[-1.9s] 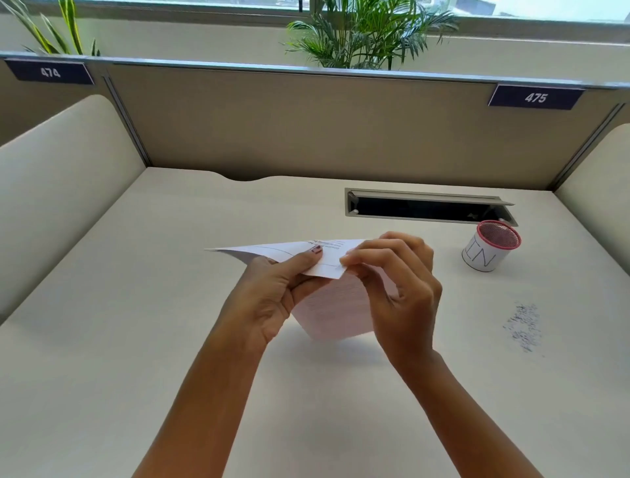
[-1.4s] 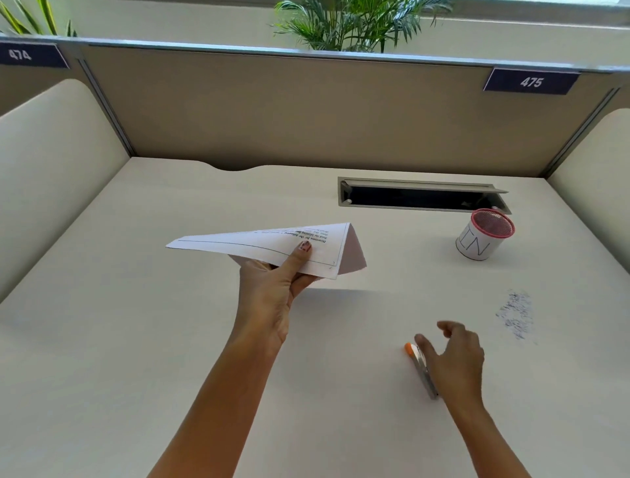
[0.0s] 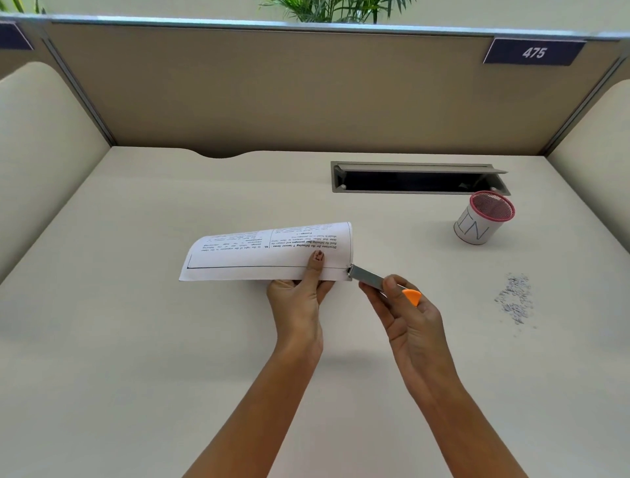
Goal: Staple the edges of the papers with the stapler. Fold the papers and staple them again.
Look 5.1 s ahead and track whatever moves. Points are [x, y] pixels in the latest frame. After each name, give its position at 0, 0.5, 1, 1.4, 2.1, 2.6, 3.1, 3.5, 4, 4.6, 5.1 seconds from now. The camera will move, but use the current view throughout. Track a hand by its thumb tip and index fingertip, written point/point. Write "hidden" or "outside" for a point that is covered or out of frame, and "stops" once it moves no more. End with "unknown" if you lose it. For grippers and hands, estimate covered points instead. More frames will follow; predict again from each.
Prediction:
stack of printed papers: [271, 250] [284, 247] [295, 248] [293, 250] [287, 249] [282, 240] [315, 246] [284, 254] [302, 247] [305, 266] [312, 268]
orange-tipped metal stapler: [384, 285] [371, 289] [379, 294] [411, 291] [450, 303] [437, 335] hidden hidden hidden [443, 347] [443, 347]
left hand: [322, 254]/[316, 241] [332, 260]/[327, 250] [339, 267]/[333, 260] [338, 267]/[333, 266] [332, 261]/[327, 256] [325, 248]/[317, 238] [318, 241]/[322, 232] [263, 320]/[281, 282] [244, 278]/[235, 267] [234, 279]/[221, 270] [242, 280]/[241, 274]
right hand: [389, 281]/[383, 273] [375, 292]/[361, 289] [386, 297]/[371, 294] [416, 289]/[417, 282] [444, 307]/[462, 272] [435, 341]/[457, 318] [403, 286]/[379, 306] [364, 299]/[351, 291] [371, 280]/[374, 257] [378, 282]/[381, 266] [384, 289]/[386, 282]

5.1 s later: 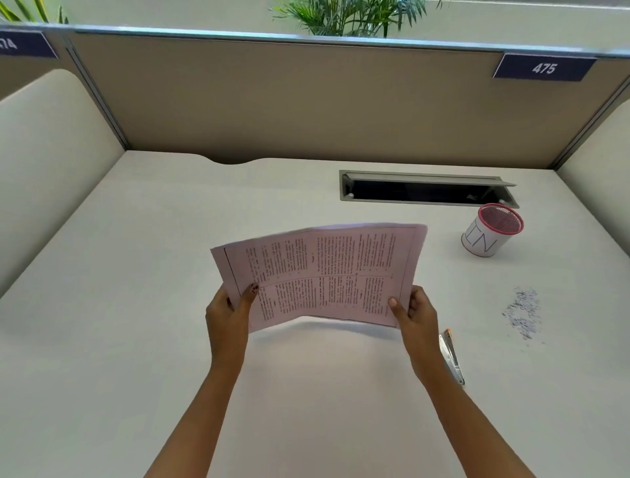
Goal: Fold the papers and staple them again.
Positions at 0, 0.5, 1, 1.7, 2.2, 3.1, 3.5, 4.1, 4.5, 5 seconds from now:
stack of printed papers: [320, 276] [333, 246] [335, 233] [326, 241] [324, 226] [314, 185] [310, 178] [315, 168] stops
orange-tipped metal stapler: [452, 357] [452, 357] [452, 357] [452, 357] [440, 344] [376, 341] [367, 339] [374, 343] stops
left hand: [250, 285]/[249, 280] [275, 287]/[273, 278] [301, 294]/[296, 274] [299, 288]/[293, 275] [301, 279]/[295, 264] [299, 251]/[282, 232] [299, 246]/[285, 237] [304, 246]/[286, 232] stops
right hand: [390, 299]/[393, 292] [367, 300]/[373, 282] [368, 276]/[374, 261] [410, 319]/[416, 305] [431, 346]/[451, 348] [356, 303]/[342, 322] [337, 312]/[335, 316] [345, 317]/[341, 316] [346, 318]/[343, 315] [348, 319]/[345, 309]

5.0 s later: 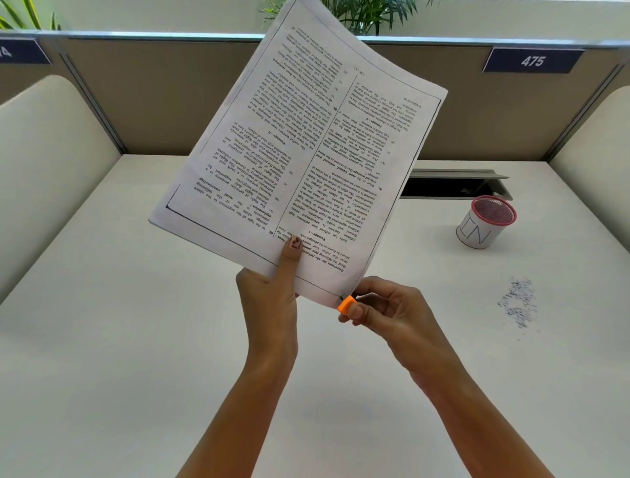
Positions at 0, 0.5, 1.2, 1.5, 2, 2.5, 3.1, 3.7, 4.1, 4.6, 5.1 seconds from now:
stack of printed papers: [308, 160] [311, 159] [310, 156] [311, 153] [313, 152] [300, 150] [296, 167] [260, 163] [264, 166] [272, 171] [292, 191]
orange-tipped metal stapler: [356, 313] [355, 312] [364, 325] [363, 318] [357, 313] [353, 320] [364, 322] hidden [426, 300] [435, 343] [422, 350]
left hand: [299, 237]/[280, 224] [301, 238]/[283, 223] [300, 236]/[282, 220] [304, 235]/[282, 218] [304, 235]/[282, 220] [295, 230]/[271, 211] [293, 232]/[271, 213] [268, 228]/[255, 216] [269, 228]/[255, 214] [277, 231]/[261, 216] [288, 238]/[274, 218]
right hand: [342, 309]/[339, 299] [342, 307]/[342, 297] [351, 309]/[338, 300] [347, 307]/[343, 300] [341, 307]/[343, 298] [349, 303]/[339, 288] [351, 296]/[348, 289] [386, 284]/[383, 282] [414, 291]/[431, 277] [427, 340]/[443, 339] [407, 308]/[418, 294]

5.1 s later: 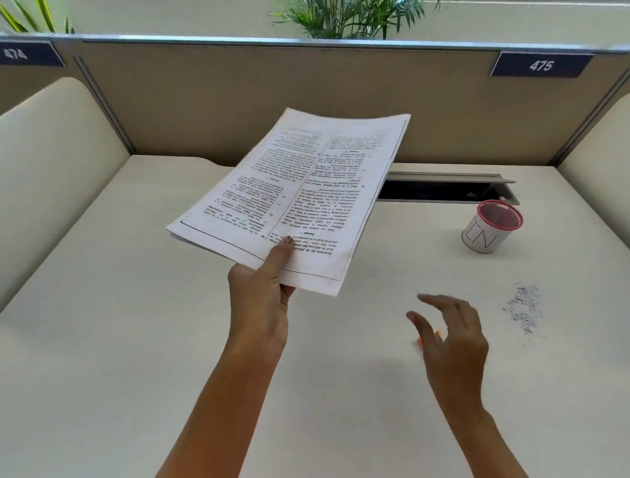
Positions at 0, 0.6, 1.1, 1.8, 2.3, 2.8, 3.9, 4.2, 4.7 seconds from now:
stack of printed papers: [298, 192] [317, 211] [331, 261] [326, 282] [342, 299] [336, 276] [339, 281] [348, 277] [291, 208]
left hand: [294, 239]/[280, 219] [304, 238]/[306, 223] [325, 161]/[325, 130] [321, 182]/[330, 189] [319, 194]/[332, 200] [313, 188]/[332, 202] [281, 202]/[261, 201] [292, 202]/[342, 242] [309, 221]/[306, 198]
right hand: [411, 311]/[423, 298] [344, 251]/[344, 251] [341, 170]/[341, 155] [340, 197]/[336, 185] [337, 193]/[339, 179] [339, 194]/[342, 181] [366, 203]/[357, 212] [357, 212]/[349, 226] [368, 251]/[367, 246]

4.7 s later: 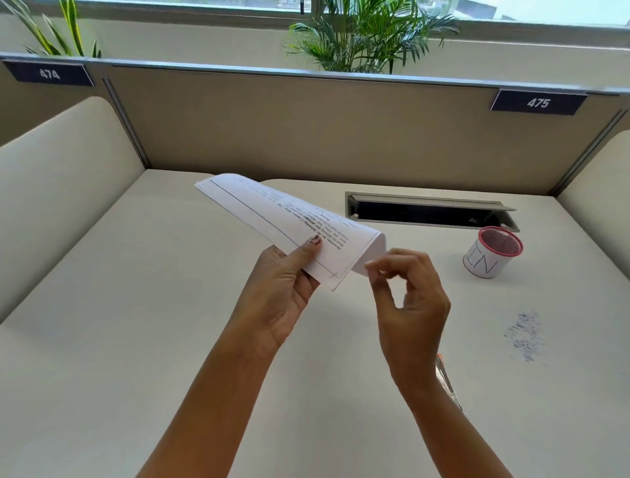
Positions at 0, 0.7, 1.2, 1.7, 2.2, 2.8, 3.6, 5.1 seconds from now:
stack of printed papers: [300, 227] [323, 258] [306, 265] [306, 259] [310, 268] [309, 263] stops
orange-tipped metal stapler: [447, 384] [447, 384] [447, 384] [447, 384] [447, 384] [427, 337] [396, 305] [452, 323]
left hand: [318, 240]/[315, 218] [327, 269]/[332, 254] [325, 268]/[330, 258] [328, 270]/[333, 261] [325, 270]/[333, 263] [328, 265]/[336, 257] [336, 262]/[335, 251] [332, 262]/[336, 256]
right hand: [372, 270]/[372, 266] [356, 266]/[359, 246] [355, 281]/[359, 269] [357, 290]/[356, 287] [429, 367]/[455, 356] [429, 332]/[439, 325] [397, 310]/[391, 304] [457, 314]/[457, 304]

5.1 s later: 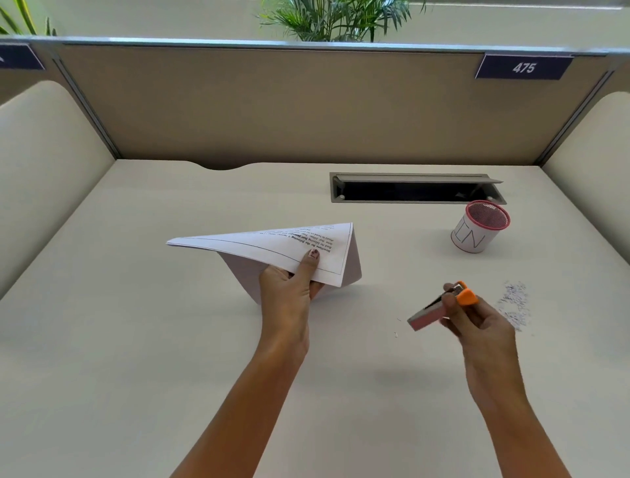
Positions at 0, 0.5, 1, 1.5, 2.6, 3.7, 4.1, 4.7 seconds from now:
stack of printed papers: [285, 251] [299, 247] [303, 242] [302, 235] [319, 233] [305, 238] [304, 237] [328, 252]
orange-tipped metal stapler: [441, 307] [399, 321] [384, 309] [383, 307] [388, 304] [448, 323] [442, 345] hidden
left hand: [315, 250]/[318, 243] [326, 248]/[326, 235] [331, 244]/[330, 227] [334, 238]/[332, 221] [350, 244]/[348, 223] [327, 239]/[331, 222] [331, 237]/[327, 219] [338, 247]/[347, 237]
right hand: [446, 296]/[446, 284] [396, 311]/[374, 293] [362, 296]/[353, 285] [378, 292]/[351, 289] [371, 300]/[364, 287] [440, 326]/[450, 323] [438, 346]/[451, 343] [383, 277]/[401, 251]

